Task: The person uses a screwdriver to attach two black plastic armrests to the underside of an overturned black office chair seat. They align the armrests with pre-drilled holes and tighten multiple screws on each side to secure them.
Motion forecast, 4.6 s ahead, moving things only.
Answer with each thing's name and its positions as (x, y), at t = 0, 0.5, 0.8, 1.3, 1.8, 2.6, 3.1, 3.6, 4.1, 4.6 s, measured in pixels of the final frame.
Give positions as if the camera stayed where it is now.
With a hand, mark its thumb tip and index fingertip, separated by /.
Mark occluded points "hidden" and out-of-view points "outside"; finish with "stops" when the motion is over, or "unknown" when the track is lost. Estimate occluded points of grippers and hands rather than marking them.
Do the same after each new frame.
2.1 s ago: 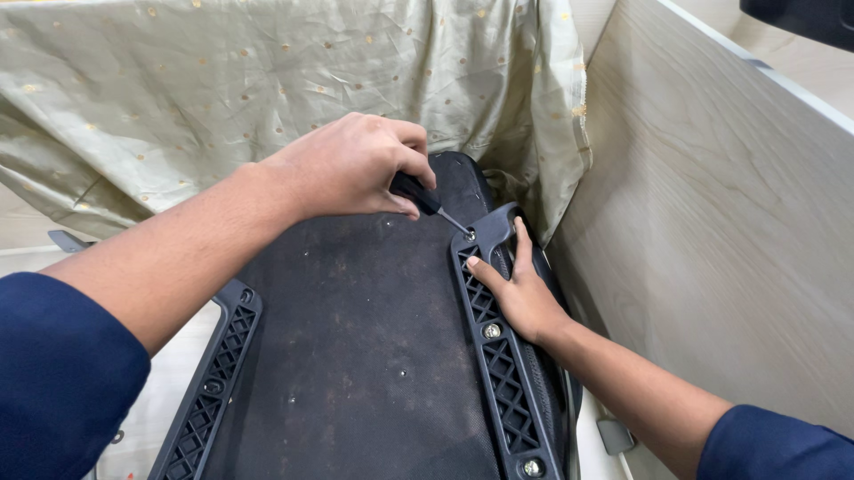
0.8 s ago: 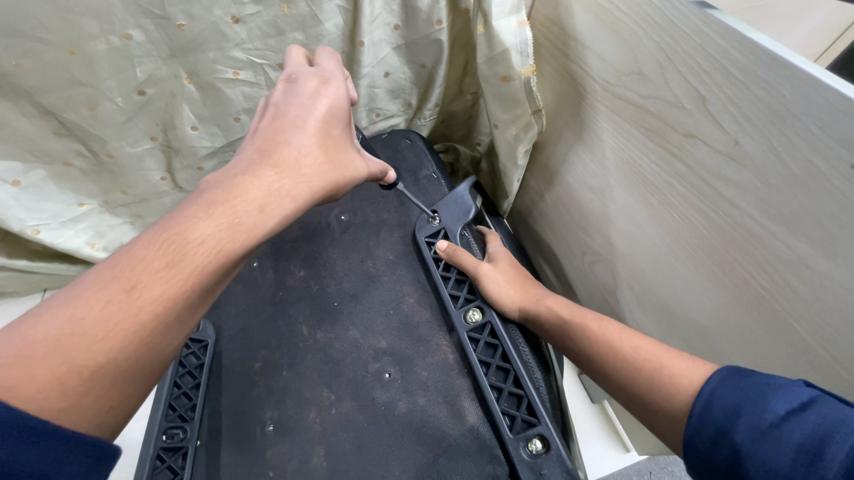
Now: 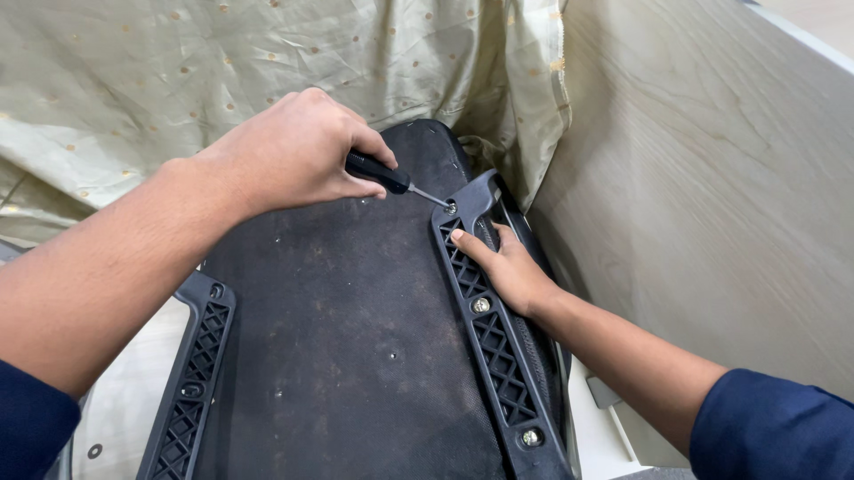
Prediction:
black-handled screwdriver: (392, 180) (392, 164) (383, 171) (395, 164) (402, 157) (406, 152) (409, 138) (404, 131) (415, 129) (423, 134)
left hand: (377, 192)/(386, 165) (384, 158)/(372, 159) (374, 173)/(342, 174) (384, 176)/(388, 149) (387, 159)/(383, 140) (392, 149)/(370, 138) (410, 124)/(393, 106) (396, 83)/(396, 57) (402, 63)/(412, 8) (407, 75)/(413, 4)
right hand: (457, 234)/(483, 233) (454, 236)/(483, 231) (455, 231)/(485, 227) (453, 232)/(483, 233) (453, 233)/(485, 230) (457, 235)/(473, 251) (458, 233)/(496, 240) (459, 235)/(498, 241) (459, 237)/(509, 240) (461, 232)/(476, 245)

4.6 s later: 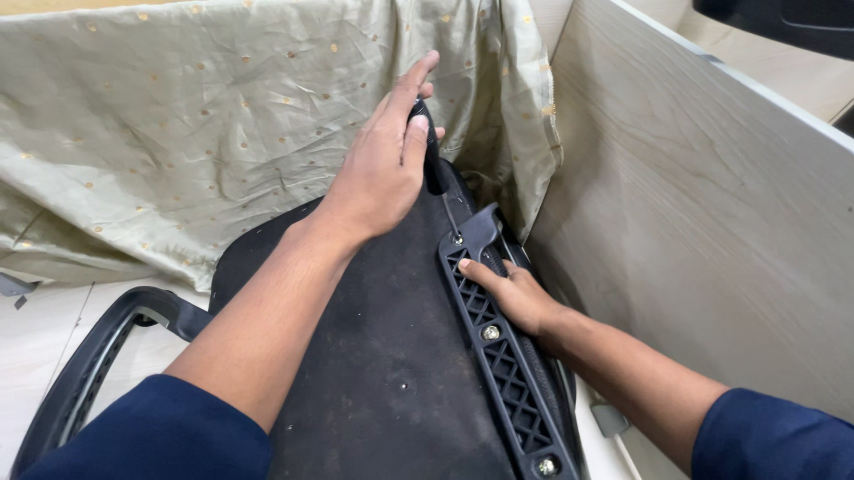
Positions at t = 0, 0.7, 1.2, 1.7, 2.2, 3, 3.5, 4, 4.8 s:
black-handled screwdriver: (434, 173) (418, 184) (422, 173) (434, 171) (428, 172) (417, 170) (415, 171) (413, 180) (407, 182)
left hand: (421, 122)/(427, 60) (406, 150)/(398, 83) (403, 129)/(389, 49) (429, 129)/(438, 80) (414, 128)/(423, 85) (385, 117)/(384, 64) (395, 111)/(389, 67) (409, 131)/(394, 113) (376, 138)/(365, 89)

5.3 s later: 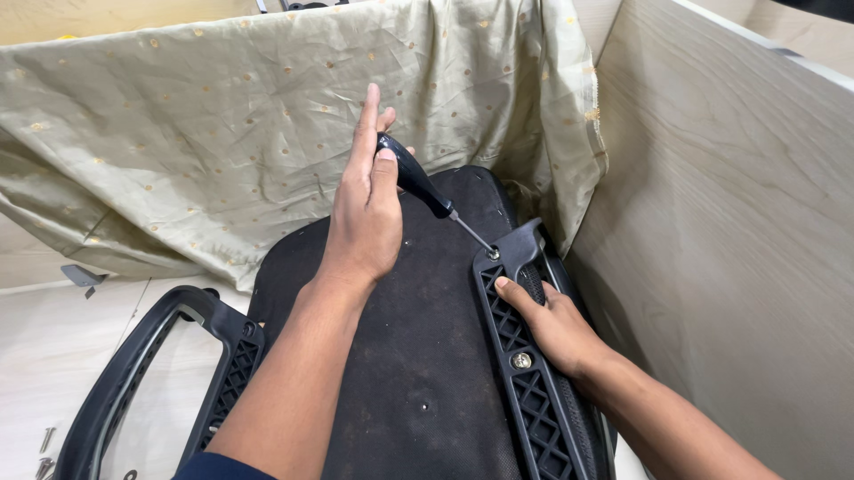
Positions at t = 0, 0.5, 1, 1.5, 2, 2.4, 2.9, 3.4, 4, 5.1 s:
left hand: (387, 131)/(372, 70) (413, 167)/(397, 124) (410, 161)/(409, 118) (404, 156)/(398, 103) (416, 149)/(402, 86) (430, 160)/(417, 133) (414, 157)/(403, 122) (410, 140)/(418, 109) (420, 139)/(409, 91) (397, 151)/(395, 106)
right hand: (499, 281)/(527, 290) (500, 279)/(504, 301) (501, 282)/(515, 298) (500, 280)/(512, 297) (500, 283)/(514, 301) (500, 282)/(513, 298) (501, 281)/(510, 305) (502, 284)/(519, 300) stops

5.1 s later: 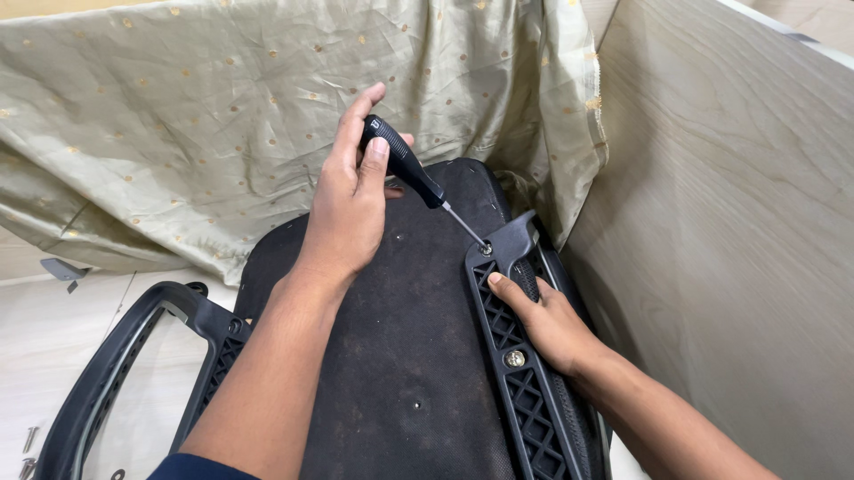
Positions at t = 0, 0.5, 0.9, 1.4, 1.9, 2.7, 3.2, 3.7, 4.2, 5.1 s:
left hand: (381, 140)/(378, 91) (387, 142)/(384, 80) (413, 138)/(402, 101) (399, 138)/(394, 98) (389, 147)/(381, 94) (407, 142)/(393, 97) (384, 151)/(371, 85) (383, 135)/(367, 82) (381, 134)/(367, 82) (394, 153)/(379, 100)
right hand: (492, 276)/(511, 290) (490, 275)/(506, 294) (491, 273)/(500, 294) stops

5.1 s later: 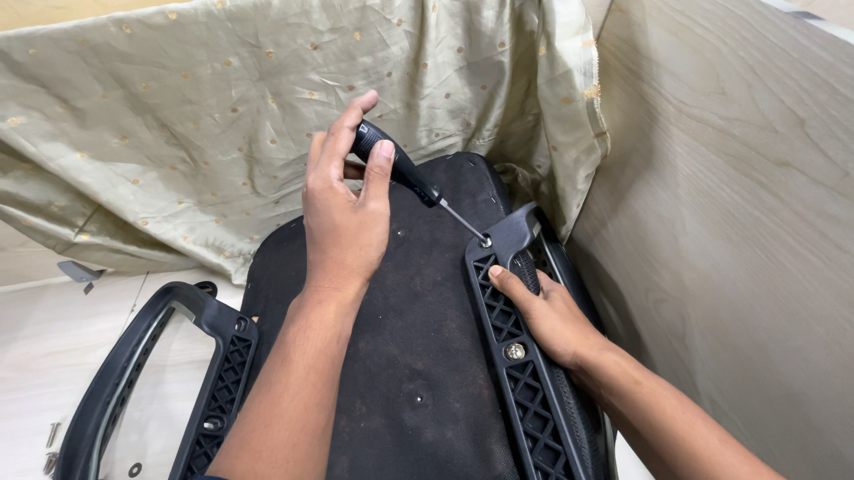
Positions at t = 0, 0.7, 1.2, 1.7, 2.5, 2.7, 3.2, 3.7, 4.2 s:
left hand: (390, 149)/(373, 97) (367, 150)/(357, 88) (397, 139)/(384, 103) (372, 134)/(375, 80) (362, 148)/(352, 99) (374, 144)/(365, 110) (356, 163)/(342, 92) (398, 144)/(379, 98) (393, 142)/(374, 84)

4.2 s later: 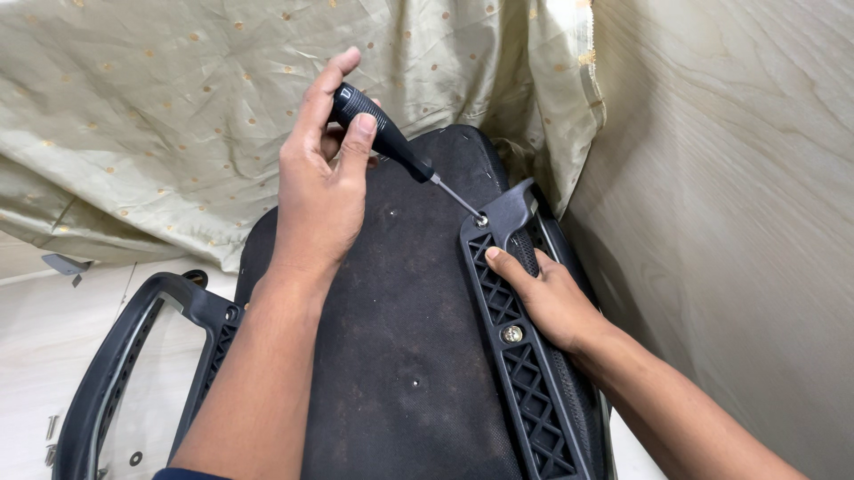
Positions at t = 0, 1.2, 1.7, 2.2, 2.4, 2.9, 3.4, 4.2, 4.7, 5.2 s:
black-handled screwdriver: (406, 156) (405, 162) (402, 170) (407, 160) (409, 155) (426, 145) (424, 142) (406, 158) (406, 155) (411, 151)
left hand: (377, 121)/(354, 57) (353, 133)/(325, 39) (380, 131)/(354, 75) (387, 125)/(361, 62) (404, 117)/(369, 44) (415, 97)/(402, 29) (401, 90)/(388, 18) (385, 117)/(362, 65) (362, 118)/(338, 40) (375, 117)/(330, 21)
right hand: (488, 249)/(498, 268) (488, 247)/(496, 266) (494, 250)/(499, 263) (490, 247)/(501, 265) (490, 247)/(499, 264) (494, 249)/(503, 265) (494, 250)/(505, 265) (493, 245)/(502, 260) (491, 248)/(502, 251) (492, 248)/(502, 251)

